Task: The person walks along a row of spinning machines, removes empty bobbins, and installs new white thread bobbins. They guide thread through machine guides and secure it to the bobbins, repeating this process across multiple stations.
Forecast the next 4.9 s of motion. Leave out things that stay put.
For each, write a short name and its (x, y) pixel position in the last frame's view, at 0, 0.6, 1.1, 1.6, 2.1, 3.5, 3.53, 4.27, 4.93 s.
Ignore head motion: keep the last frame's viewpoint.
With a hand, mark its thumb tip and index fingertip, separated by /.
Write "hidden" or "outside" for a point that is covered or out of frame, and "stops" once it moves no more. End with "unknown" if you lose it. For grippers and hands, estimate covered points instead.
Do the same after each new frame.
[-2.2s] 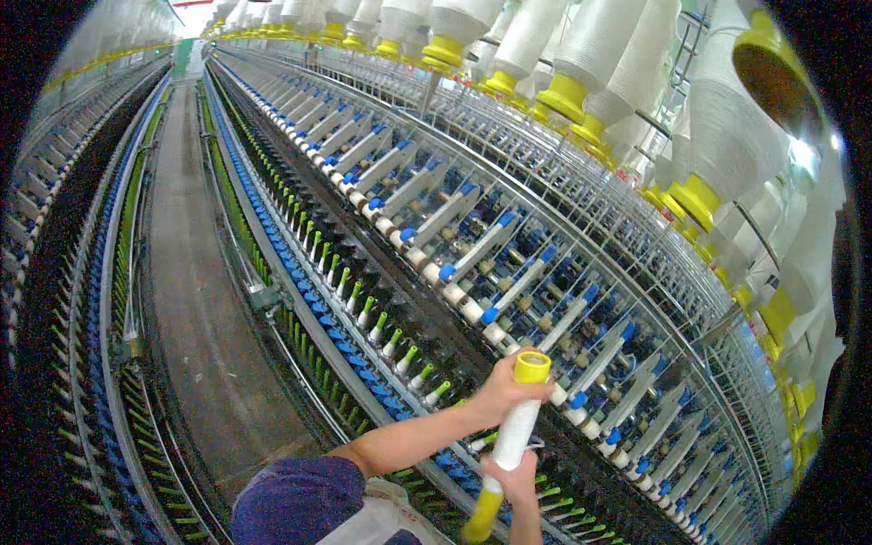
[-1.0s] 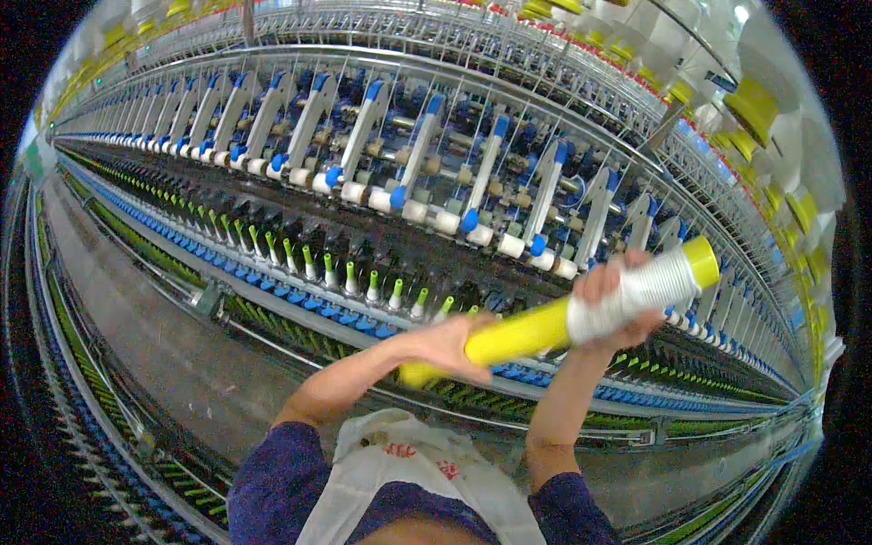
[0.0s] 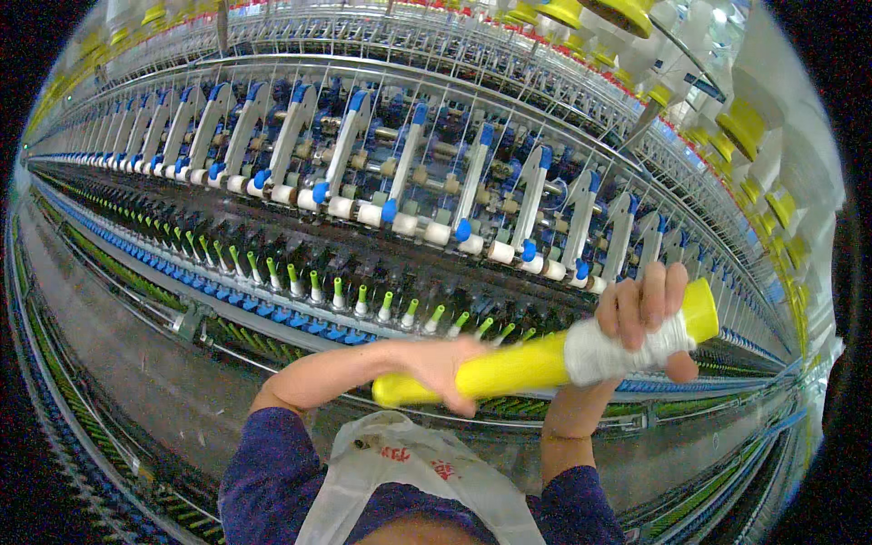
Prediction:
yellow plastic bobbin tube: (552, 357) (545, 369) (550, 400) (622, 353) (598, 351) (516, 312) (524, 290) (523, 331) (511, 239)
wad of leftover white roving: (627, 346) (584, 380) (606, 384) (648, 317) (626, 319) (604, 259) (609, 254) (614, 272) (604, 219)
left hand: (478, 412)/(507, 367) (460, 390)/(483, 347) (443, 419)/(474, 390) (505, 402)/(518, 359) (479, 392)/(504, 354) (456, 358)/(468, 313) (454, 355)/(465, 310) (446, 334)/(445, 285) (443, 297)/(430, 268)
right hand: (698, 379)/(674, 304) (663, 459)/(702, 283) (674, 366)/(670, 342) (665, 371)/(673, 263) (659, 349)/(682, 243) (639, 264)/(641, 210) (638, 265)/(647, 214) (639, 298)/(661, 235) (578, 213)/(606, 192)

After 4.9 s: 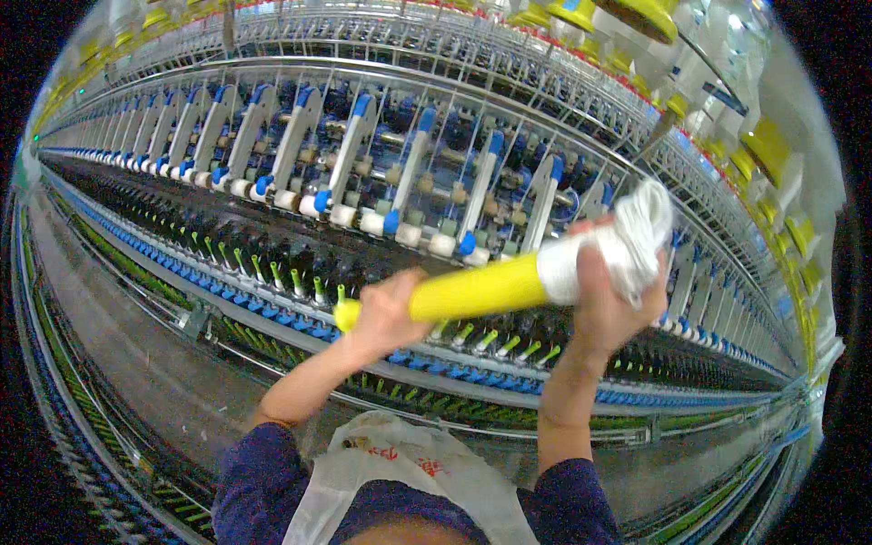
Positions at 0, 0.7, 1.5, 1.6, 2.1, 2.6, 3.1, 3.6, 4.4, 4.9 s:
yellow plastic bobbin tube: (497, 287) (507, 326) (472, 317) (454, 266) (452, 346) (332, 183) stops
wad of leftover white roving: (613, 248) (631, 255) (589, 214) (588, 201) (591, 242) (538, 228) hidden hidden hidden hidden
full white roving bobbin: (640, 11) (640, 11) (640, 11) (640, 11) (640, 11) (640, 11) (640, 11) outside (568, 276) (657, 99)
left hand: (443, 315)/(429, 284) (436, 389)/(462, 348) (420, 376)/(440, 341) (413, 314)/(411, 273) (412, 404)/(443, 374) (325, 184)/(322, 160) (375, 358)/(373, 347) (388, 384)/(386, 375) (626, 119)/(626, 133) (578, 353)/(592, 343)
right hand: (585, 241)/(617, 217) (628, 284)/(637, 224) (563, 216)/(566, 204) (554, 199)/(583, 184) (547, 254)/(569, 223) (506, 242)/(532, 220) (499, 293)/(504, 269) outside (516, 344)/(552, 324) (597, 214)/(634, 196)

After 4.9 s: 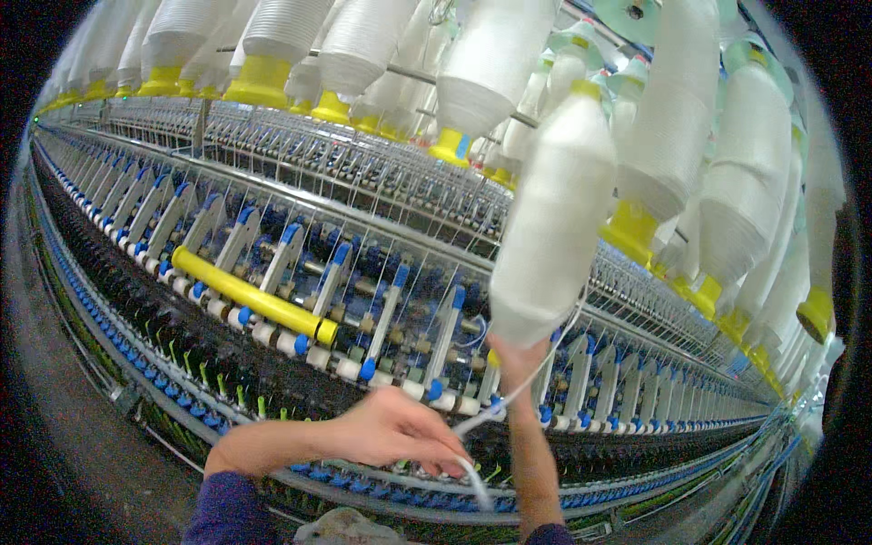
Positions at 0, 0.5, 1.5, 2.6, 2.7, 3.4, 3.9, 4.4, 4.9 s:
full white roving bobbin: (552, 218) (601, 96) (589, 134) hidden hidden hidden hidden hidden hidden
left hand: (446, 457)/(464, 449) (310, 274)/(315, 274) (510, 281)/(509, 273) (475, 332)/(472, 342) (482, 322)/(479, 333) (395, 376)/(390, 377) (429, 343)/(421, 337) (377, 497)/(365, 504) outside
right hand: (495, 337)/(533, 315) (552, 170)/(568, 158) (502, 243)/(508, 244) (471, 310)/(475, 319) (478, 306)/(479, 316) (457, 329)/(464, 333) (446, 334)/(452, 339) (442, 345)/(447, 342) (480, 498)/(483, 492)

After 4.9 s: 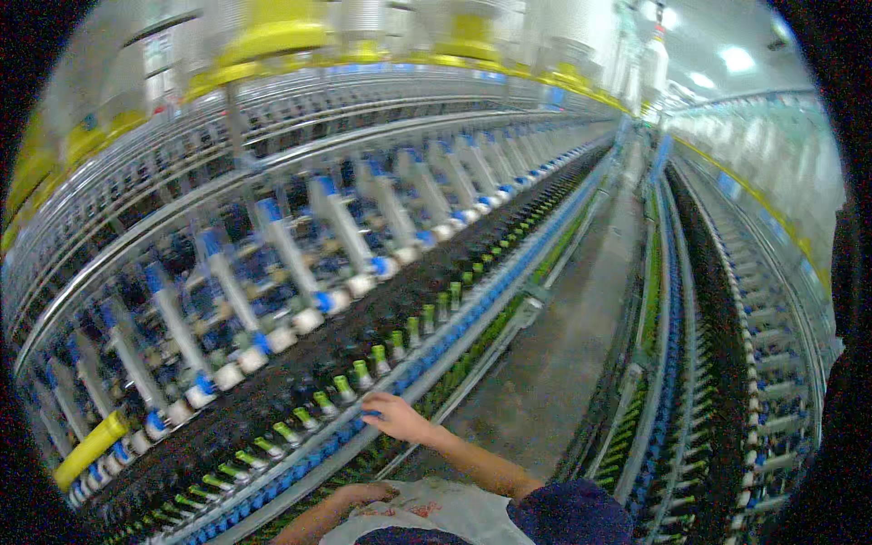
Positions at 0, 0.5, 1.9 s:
left hand: (398, 472)/(395, 472) (462, 385)/(455, 380) (591, 279)/(587, 283)
right hand: (363, 418)/(362, 408) (556, 396)/(555, 392) (663, 259)/(664, 263)

